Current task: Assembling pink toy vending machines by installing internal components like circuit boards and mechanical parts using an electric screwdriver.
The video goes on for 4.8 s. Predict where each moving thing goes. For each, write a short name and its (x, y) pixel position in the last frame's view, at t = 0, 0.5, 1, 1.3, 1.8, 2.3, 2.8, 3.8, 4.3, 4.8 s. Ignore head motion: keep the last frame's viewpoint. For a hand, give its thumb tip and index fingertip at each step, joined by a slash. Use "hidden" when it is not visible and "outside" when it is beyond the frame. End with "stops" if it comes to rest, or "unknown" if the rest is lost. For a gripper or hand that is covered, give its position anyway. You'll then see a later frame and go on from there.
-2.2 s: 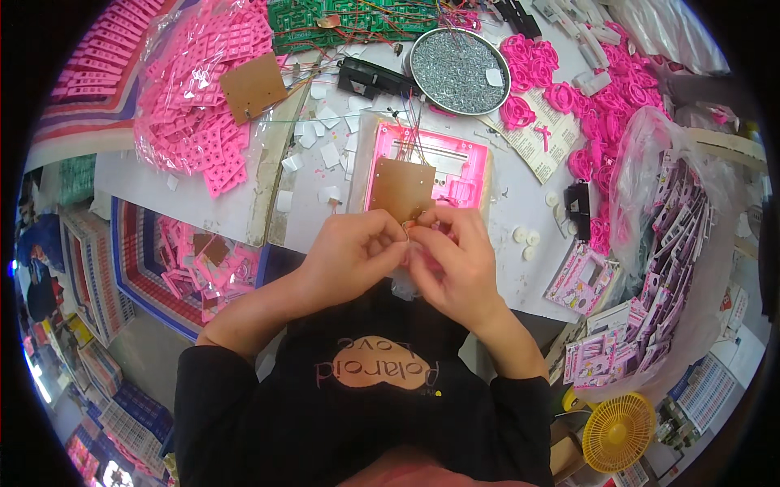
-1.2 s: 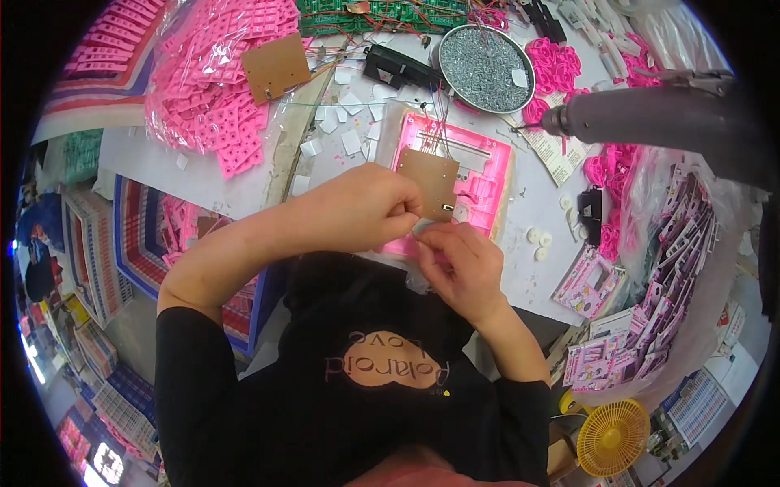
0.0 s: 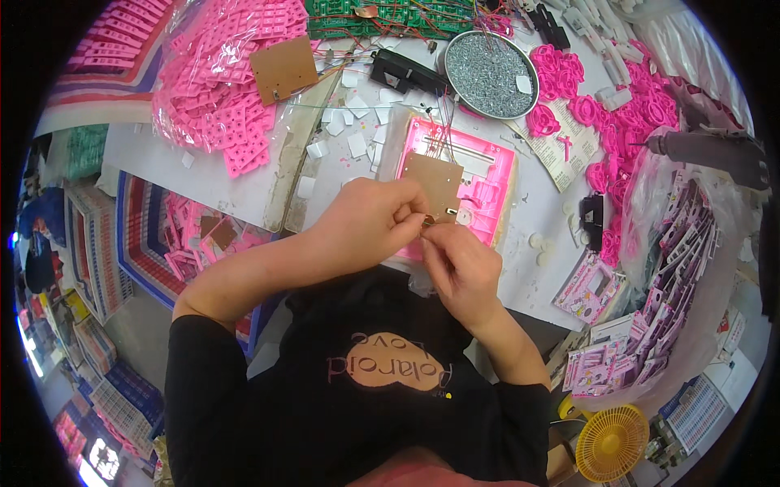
small copper foil tab on a wire: (428, 222) (424, 225) (433, 226) (431, 229) (413, 222) (406, 227) (404, 225) hidden hidden hidden
left hand: (416, 220)/(413, 212) (416, 217)/(409, 221) (423, 222)/(417, 224) (423, 222)/(419, 222) (401, 229)/(404, 220) (384, 187)/(385, 169) (356, 196)/(347, 190) (439, 244)/(450, 231) (458, 246)/(462, 236) (434, 279)/(454, 267)
right hand: (423, 243)/(430, 236) (428, 245)/(429, 233) (436, 238)/(439, 234) (434, 241)/(440, 233) (421, 246)/(415, 230) (424, 263)/(416, 230) (420, 255)/(410, 222) (470, 258)/(477, 243) (462, 277)/(464, 268) (469, 275)/(470, 259)

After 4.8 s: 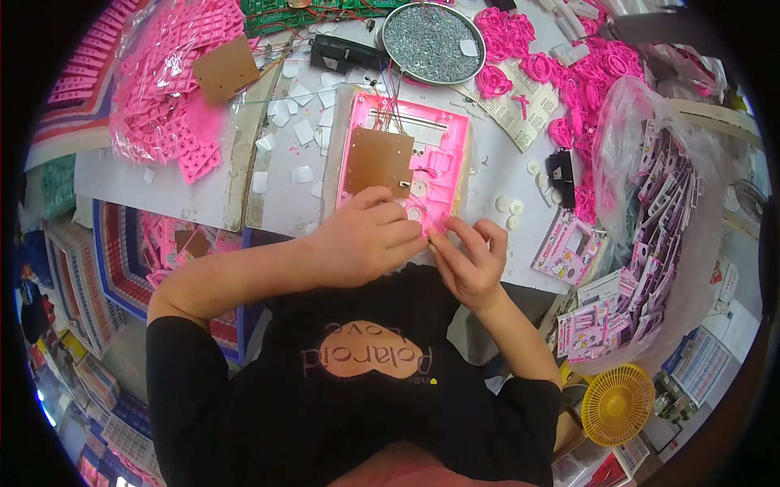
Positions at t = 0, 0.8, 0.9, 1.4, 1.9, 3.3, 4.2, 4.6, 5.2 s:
left hand: (400, 256)/(418, 241) (382, 181)/(386, 166) (379, 138)/(371, 123) (393, 113)/(389, 95) (395, 128)/(403, 112) (407, 165)/(412, 154) (410, 139)/(407, 134) (408, 139)/(406, 134) (378, 104)/(353, 97)
right hand: (438, 249)/(434, 231) (401, 123)/(419, 118) (402, 122)/(419, 121) (388, 202)/(378, 172) (427, 143)/(427, 127) (426, 182)/(431, 171) (432, 180)/(422, 164) (428, 179)/(422, 160) (434, 179)/(430, 159)

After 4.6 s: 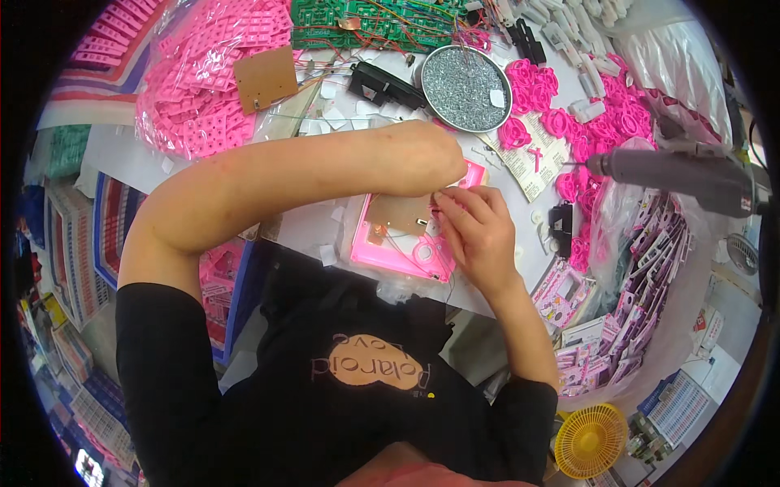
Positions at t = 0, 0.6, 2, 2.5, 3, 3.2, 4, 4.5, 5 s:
black and gray plastic mechanism: (528, 41) (528, 41) (528, 41) (521, 35) (456, 209) (428, 200) (408, 208) stops
left hand: (429, 178)/(427, 172) (408, 141)/(385, 130) (424, 182)/(428, 172) (408, 181)/(412, 173) (399, 167)/(402, 158) (407, 179)/(409, 168) (413, 191)/(408, 181) stops
right hand: (443, 219)/(441, 201) (449, 220)/(449, 202) (445, 204)/(447, 169) (518, 50)/(535, 43) (472, 220)/(477, 175) (439, 224)/(443, 169) (439, 233)/(429, 201) (440, 238)/(438, 213) (440, 238)/(433, 201)

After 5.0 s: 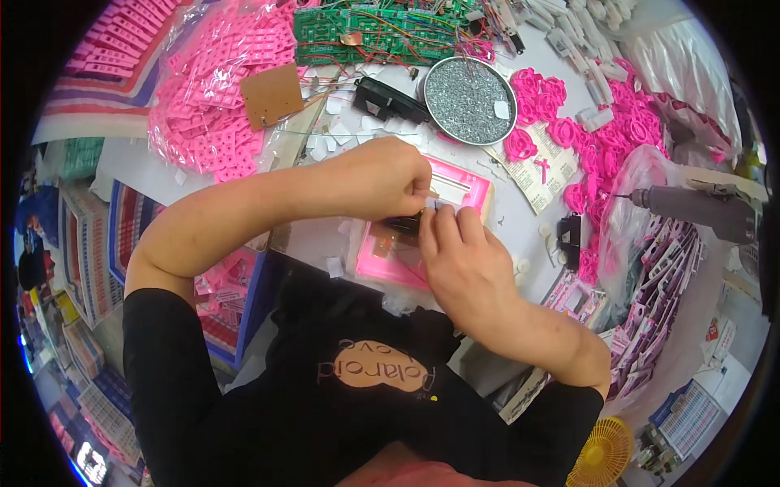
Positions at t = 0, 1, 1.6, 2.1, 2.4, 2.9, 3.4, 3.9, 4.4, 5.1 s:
black and gray plastic mechanism: (408, 225) (439, 226) (439, 223) (439, 225) (427, 221) (420, 224) (431, 201) (438, 184) (443, 178) (454, 187)
gray electric screwdriver: (697, 208) (650, 241) (605, 314) (608, 309) (578, 287) (554, 295) (693, 131) (693, 131) (693, 131) (667, 164)
left hand: (418, 203)/(410, 198) (453, 194)/(448, 184) (433, 236)/(434, 219) (417, 228)/(415, 190) (406, 243)/(413, 204) (406, 240)/(411, 213) (409, 221)/(412, 178) (409, 228)/(417, 178) (412, 193)/(418, 168) (473, 115)/(463, 106)
right hand: (444, 252)/(437, 215) (583, 204)/(614, 154) (523, 313)/(557, 251) (532, 297)/(563, 247) (474, 260)/(504, 218) (422, 250)/(456, 220) (446, 230)/(447, 174) (462, 181)/(473, 155) (455, 202)/(455, 173) (599, 181)/(589, 42)

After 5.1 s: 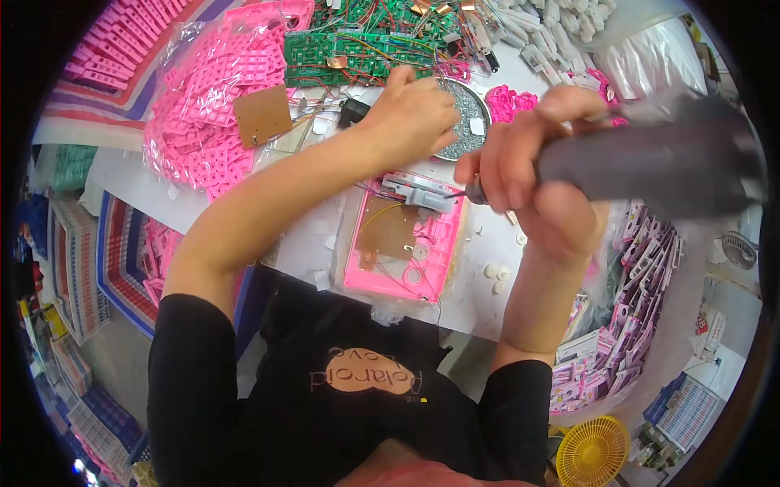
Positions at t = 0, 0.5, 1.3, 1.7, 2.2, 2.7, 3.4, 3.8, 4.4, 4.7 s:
pink toy housing with brown circuit board: (403, 239) (403, 239) (403, 239) (360, 238) hidden hidden hidden hidden hidden hidden
black and gray plastic mechanism: (419, 192) (419, 192) (419, 192) (368, 200) hidden hidden hidden hidden hidden hidden
gray electric screwdriver: (628, 164) (592, 257) (540, 202) (648, 117) stops
dark pink ring-shaped dial piece: hidden hidden hidden hidden (558, 198) (426, 245) (424, 251) stops
left hand: (452, 134)/(443, 125) (423, 227)/(425, 222) (423, 213)/(432, 189) (320, 219)/(327, 186) (263, 290)/(269, 256) (407, 264)/(410, 249) (394, 267)/(400, 256) (315, 72)/(320, 58) outside outside
right hand: (555, 182)/(548, 62) (511, 248)/(533, 191) (455, 176)/(472, 167) (571, 180)/(572, 171) (562, 197)/(580, 185) (433, 249)/(442, 235) (435, 246)/(439, 237) (440, 246)/(444, 239) (481, 263)/(485, 249) (477, 262)/(482, 251)

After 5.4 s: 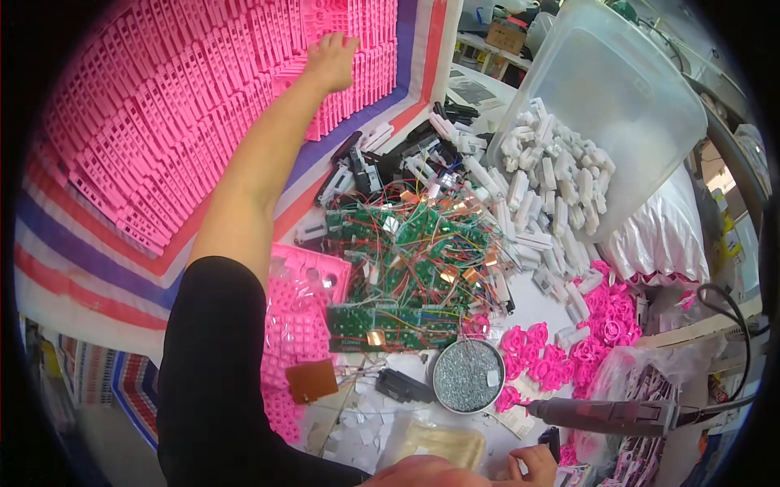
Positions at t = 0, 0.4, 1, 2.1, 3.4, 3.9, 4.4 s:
stack of pink plastic housings: (327, 17) (342, 13) (315, 29) (311, 26) (422, 350) outside (186, 166)
left hand: (333, 64)/(353, 40) (356, 20)/(370, 4) (328, 33)/(340, 15) (321, 31)/(348, 20) (322, 340)/(342, 327) (299, 477)/outside (134, 111)/(174, 114)
right hand: (510, 459)/(514, 452) (513, 454)/(519, 446) (513, 456)/(518, 445) (502, 456)/(510, 445) (692, 262)/(658, 182) (463, 486)/(392, 427) (250, 130)/(233, 130)

